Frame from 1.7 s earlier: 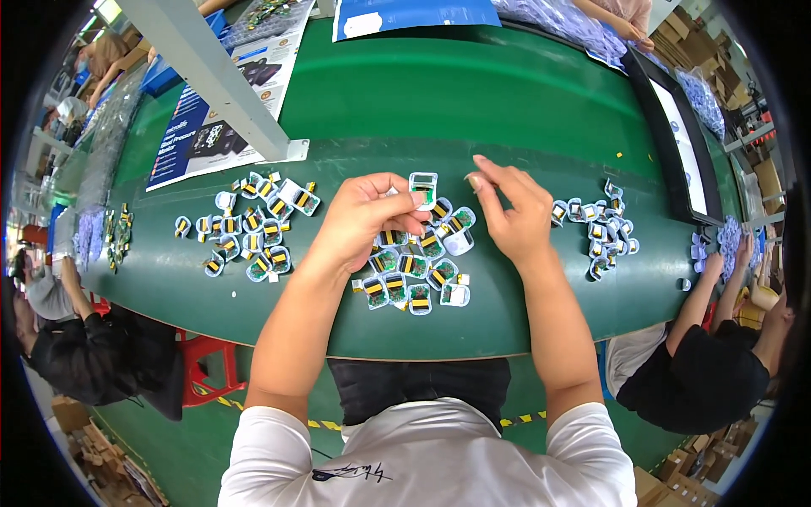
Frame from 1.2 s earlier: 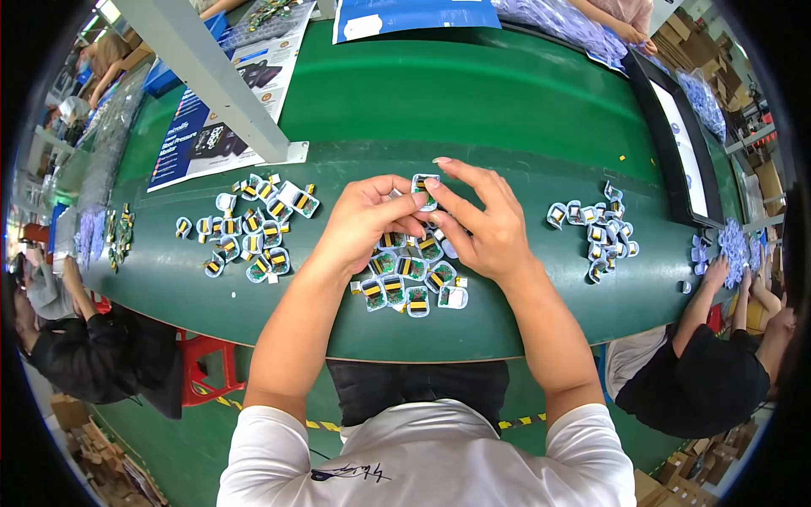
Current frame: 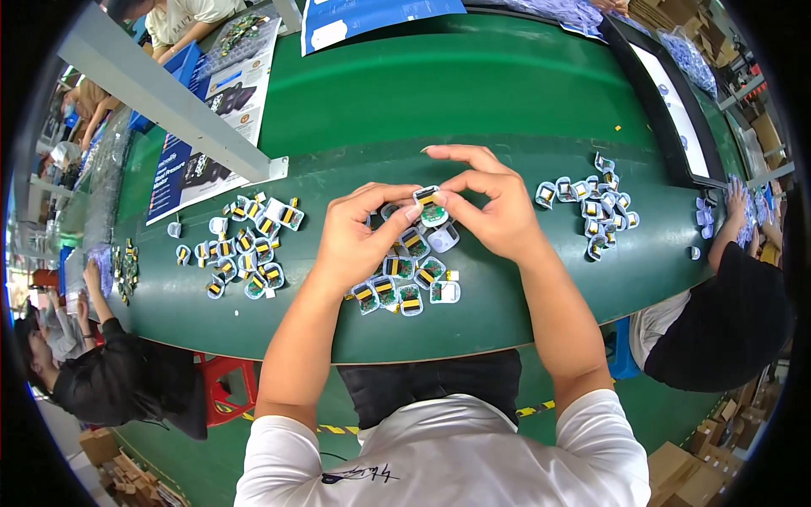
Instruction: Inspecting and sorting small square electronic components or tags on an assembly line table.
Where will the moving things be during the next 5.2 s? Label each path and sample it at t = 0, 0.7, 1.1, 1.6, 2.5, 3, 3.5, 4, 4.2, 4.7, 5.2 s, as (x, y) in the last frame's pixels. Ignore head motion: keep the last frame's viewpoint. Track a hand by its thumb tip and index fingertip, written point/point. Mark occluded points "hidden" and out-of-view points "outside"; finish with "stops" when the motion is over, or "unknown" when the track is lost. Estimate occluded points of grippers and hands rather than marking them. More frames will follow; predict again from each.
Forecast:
small pale-blue electronic module with display: (431, 207) (434, 214) (434, 211) (429, 215) (425, 212) (422, 216) (408, 198) (392, 191) (396, 191) (408, 192) (409, 199)
yellow adhesive backing strip: (427, 199) (421, 210) (419, 208) (416, 212) (417, 208) (417, 178) (416, 146) (416, 113) stops
left hand: (414, 211)/(417, 194) (414, 215)/(419, 203) (413, 215)/(417, 203) (411, 216)/(415, 204) (413, 214)/(413, 204) (410, 218)/(413, 213) (399, 195)/(398, 188) (387, 184)/(387, 180) (389, 186)/(392, 181) (399, 192)/(406, 176) (400, 197)/(410, 183)
right hand: (443, 200)/(440, 196) (441, 204)/(440, 203) (441, 201)/(439, 200) (438, 203)/(436, 204) (434, 204)/(432, 203) (430, 219)/(428, 213) (460, 117)/(455, 116) (401, 210)/(397, 197) (398, 210)/(395, 203) (424, 190)/(424, 179) (426, 195)/(424, 189)

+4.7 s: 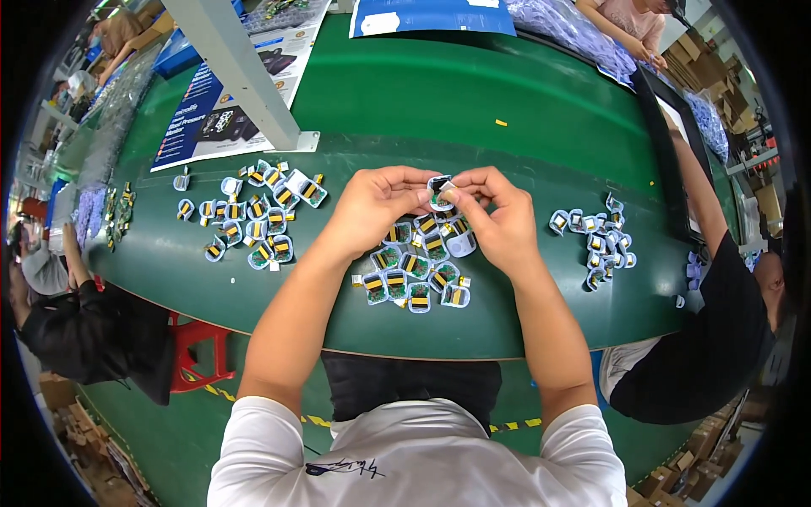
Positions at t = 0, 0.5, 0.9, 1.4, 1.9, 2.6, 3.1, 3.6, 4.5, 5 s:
small pale-blue electronic module with display: (441, 193) (441, 199) (441, 201) (439, 196) (514, 177) (556, 209) stops
small pale-blue electronic module with display: (407, 184) (407, 184) (407, 184) (407, 184) (407, 184) (406, 164) (434, 174) (434, 188) (433, 182) (433, 178)
yellow adhesive backing strip: hidden hidden hidden hidden hidden (412, 167) (440, 168) (425, 181) hidden hidden
left hand: (428, 191)/(436, 178) (428, 196)/(437, 185) (430, 201)/(436, 188) (428, 196)/(435, 181) (384, 165)/(383, 147) (400, 161)/(400, 141) (425, 183)/(425, 167) (423, 189)/(430, 185) (423, 192)/(428, 183) (418, 181)/(427, 177)
right hand: (453, 194)/(454, 184) (453, 199)/(454, 193) (452, 199)/(455, 194) (438, 213)/(441, 196) (514, 192)/(524, 182) (454, 199)/(465, 187) (440, 188)/(449, 185) (446, 186)/(452, 171) (438, 195)/(432, 179) (442, 197)/(442, 190)

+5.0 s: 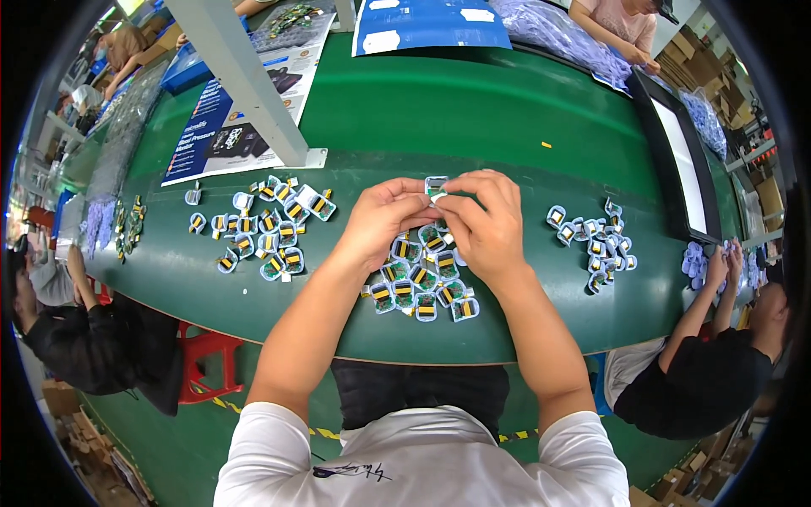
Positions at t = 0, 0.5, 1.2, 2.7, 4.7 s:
small pale-blue electronic module with display: (436, 190) (434, 195) (443, 203) stops
left hand: (422, 194)/(431, 190) (430, 193)/(434, 193) (438, 206)/(446, 195) stops

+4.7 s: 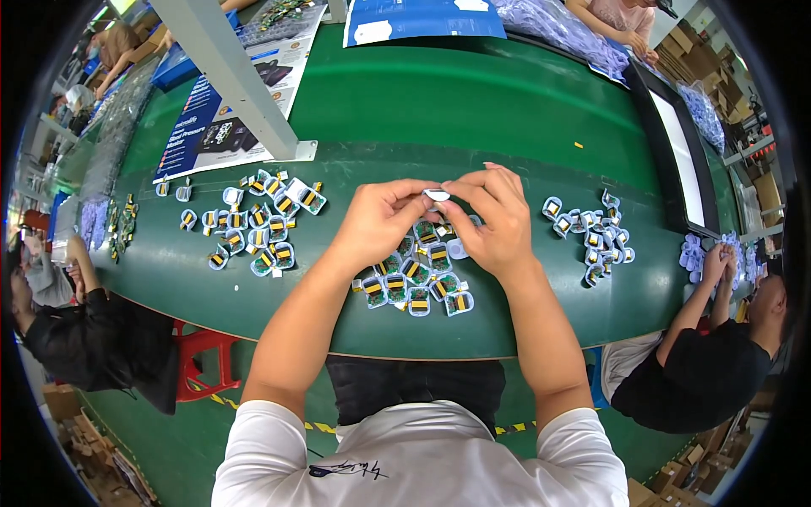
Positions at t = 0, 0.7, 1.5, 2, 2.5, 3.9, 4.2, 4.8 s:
small pale-blue electronic module with display: (436, 199) (438, 207) (436, 207) (438, 209) (443, 199) (426, 177) (425, 176) (429, 186)
left hand: (428, 200)/(441, 191) (423, 202)/(446, 186) (420, 201)/(441, 186) (422, 202)/(442, 189) (435, 202)/(443, 184) (415, 190)/(426, 170) (418, 191)/(425, 167) (425, 190)/(433, 183)
right hand: (446, 202)/(452, 188) (463, 201)/(456, 182) (454, 201)/(450, 181) (454, 205)/(450, 181) (459, 198)/(453, 180) (442, 206)/(428, 190) (442, 205)/(429, 189) (443, 207)/(430, 178)

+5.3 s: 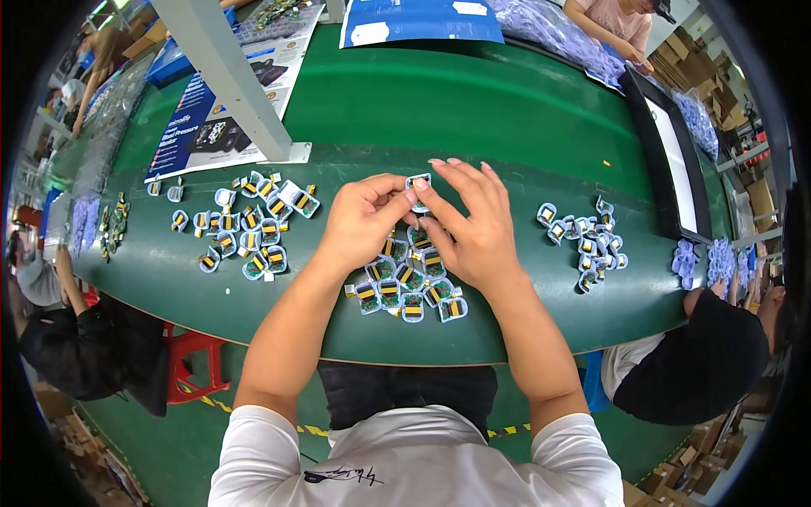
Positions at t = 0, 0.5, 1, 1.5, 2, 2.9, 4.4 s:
small pale-blue electronic module with display: (418, 193) (435, 217) (431, 218) (440, 218) (443, 222) (430, 219) (422, 195)
yellow adhesive backing strip: hidden hidden hidden (462, 217) (464, 218) hidden (477, 140)
left hand: (414, 194)/(423, 190) (432, 215)/(435, 215) (426, 218)/(424, 214) (422, 214)/(427, 208) (425, 219)/(432, 215) (421, 214)/(424, 208) (413, 190)/(415, 181)
right hand: (432, 217)/(421, 187) (443, 211)/(440, 202) (440, 213)/(436, 206) (446, 212)/(445, 213) (448, 214)/(445, 213) (439, 223)/(441, 216) (441, 217)/(435, 206)

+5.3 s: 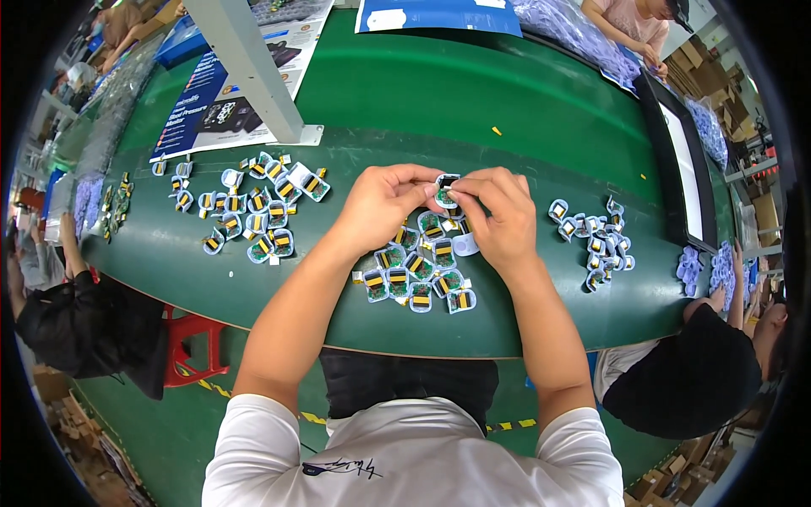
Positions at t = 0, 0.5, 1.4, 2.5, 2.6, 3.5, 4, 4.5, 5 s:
small pale-blue electronic module with display: hidden hidden hidden hidden hidden (396, 202) (396, 202) (440, 197) (442, 194)
left hand: (434, 187)/(442, 179) (436, 192)/(443, 182) (429, 184)/(437, 171) (437, 198)/(442, 152) (435, 197)/(440, 156) (397, 157)/(400, 143) (417, 183)/(422, 165) (431, 197)/(425, 187) (422, 189)/(430, 172)
right hand: (460, 194)/(461, 190) (457, 194)/(460, 190) (450, 203)/(449, 184) (450, 197)/(451, 174) (461, 194)/(466, 181) (547, 209)/(560, 186) (492, 200)/(496, 196) (448, 193)/(451, 179) (425, 223)/(413, 194)

